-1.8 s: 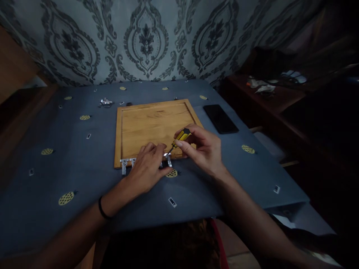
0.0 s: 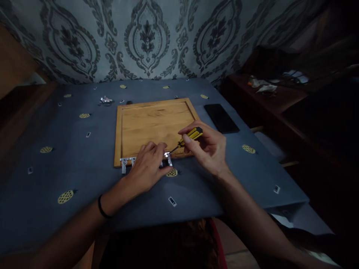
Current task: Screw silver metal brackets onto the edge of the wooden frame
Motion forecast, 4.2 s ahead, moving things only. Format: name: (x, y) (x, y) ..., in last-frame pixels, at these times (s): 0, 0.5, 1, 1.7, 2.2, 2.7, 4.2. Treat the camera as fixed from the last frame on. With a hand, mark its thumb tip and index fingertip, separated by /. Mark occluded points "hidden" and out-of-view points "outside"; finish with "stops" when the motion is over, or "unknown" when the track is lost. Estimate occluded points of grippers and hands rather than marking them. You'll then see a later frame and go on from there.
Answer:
right hand: (181, 135)/(178, 137) (181, 139)/(176, 139) (177, 143)/(178, 144) (182, 143)/(179, 142) (183, 141)/(183, 142) (181, 142)/(181, 144) (178, 140)/(183, 144)

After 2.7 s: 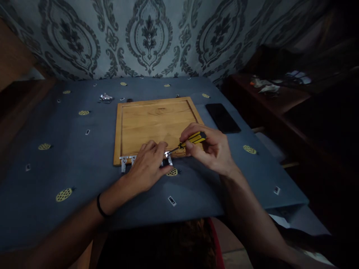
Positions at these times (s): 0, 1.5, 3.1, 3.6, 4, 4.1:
yellow and black screwdriver: (190, 141) (190, 138) (192, 134) stops
left hand: (170, 167)/(167, 153) (169, 167)/(168, 153) (96, 122)/(92, 117) (101, 104)/(98, 99) (98, 107)/(95, 102) (99, 107)/(95, 102)
right hand: (183, 141)/(182, 143) (179, 139)/(184, 143) (181, 132)/(182, 138) unknown

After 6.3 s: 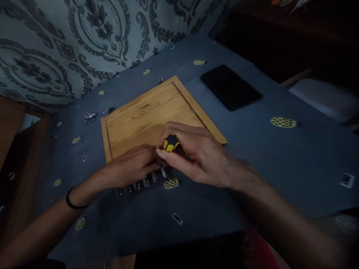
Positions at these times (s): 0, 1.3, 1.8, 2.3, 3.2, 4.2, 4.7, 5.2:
yellow and black screwdriver: (170, 146) (169, 145) (169, 145) (169, 145) (169, 146) (165, 151) (163, 155) (161, 157)
left hand: (161, 163)/(160, 166) (165, 160)/(161, 165) (163, 161)/(159, 166) (163, 162)/(159, 166) (167, 162)/(159, 167) (170, 180)/(160, 164) stops
right hand: (158, 149)/(161, 156) (159, 151)/(177, 160) (158, 150)/(172, 158) (159, 151)/(176, 159) (157, 151)/(173, 160) (154, 155)/(161, 160) (153, 158)/(159, 160) (151, 158)/(158, 160)

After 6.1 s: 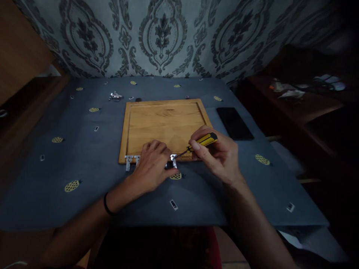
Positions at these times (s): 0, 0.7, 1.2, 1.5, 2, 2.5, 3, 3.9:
yellow and black screwdriver: (199, 144) (191, 144) (182, 139) (185, 137) (195, 137) (193, 138) (187, 140) (201, 139)
right hand: (189, 141)/(192, 147) (182, 149)/(185, 144) (177, 142)/(175, 137) (173, 142)/(187, 138) (188, 134)/(193, 135) (183, 137)/(189, 137) (177, 144)/(180, 142) (192, 137)/(194, 139)

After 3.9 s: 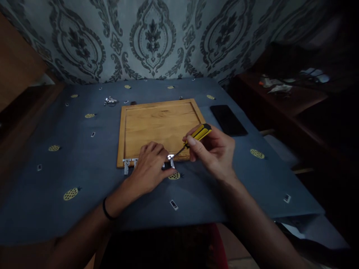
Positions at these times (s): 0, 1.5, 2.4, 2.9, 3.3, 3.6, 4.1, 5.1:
yellow and black screwdriver: (194, 138) (187, 143) (194, 139) (191, 143) (194, 140) (194, 140) (190, 142) (194, 140)
right hand: (185, 137)/(188, 139) (174, 149)/(184, 143) (178, 142)/(186, 141) (177, 146)/(182, 143) (179, 142)/(186, 142) (179, 143)/(186, 144) (178, 144)/(183, 144) (183, 139)/(186, 143)

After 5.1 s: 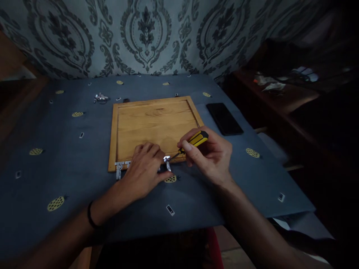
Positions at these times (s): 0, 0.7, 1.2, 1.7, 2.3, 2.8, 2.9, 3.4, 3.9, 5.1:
yellow and black screwdriver: (192, 143) (188, 142) (182, 139) (180, 138) (197, 141) (191, 143) (190, 146) (183, 138) (193, 138) (180, 144)
right hand: (179, 142)/(183, 145) (178, 145)/(182, 145) (179, 140)/(174, 132) (170, 141)/(176, 136) (189, 140)/(186, 140) (178, 145)/(181, 144) (174, 152)/(182, 149) (172, 140)/(185, 138) (184, 137)/(193, 140) (167, 154)/(175, 147)

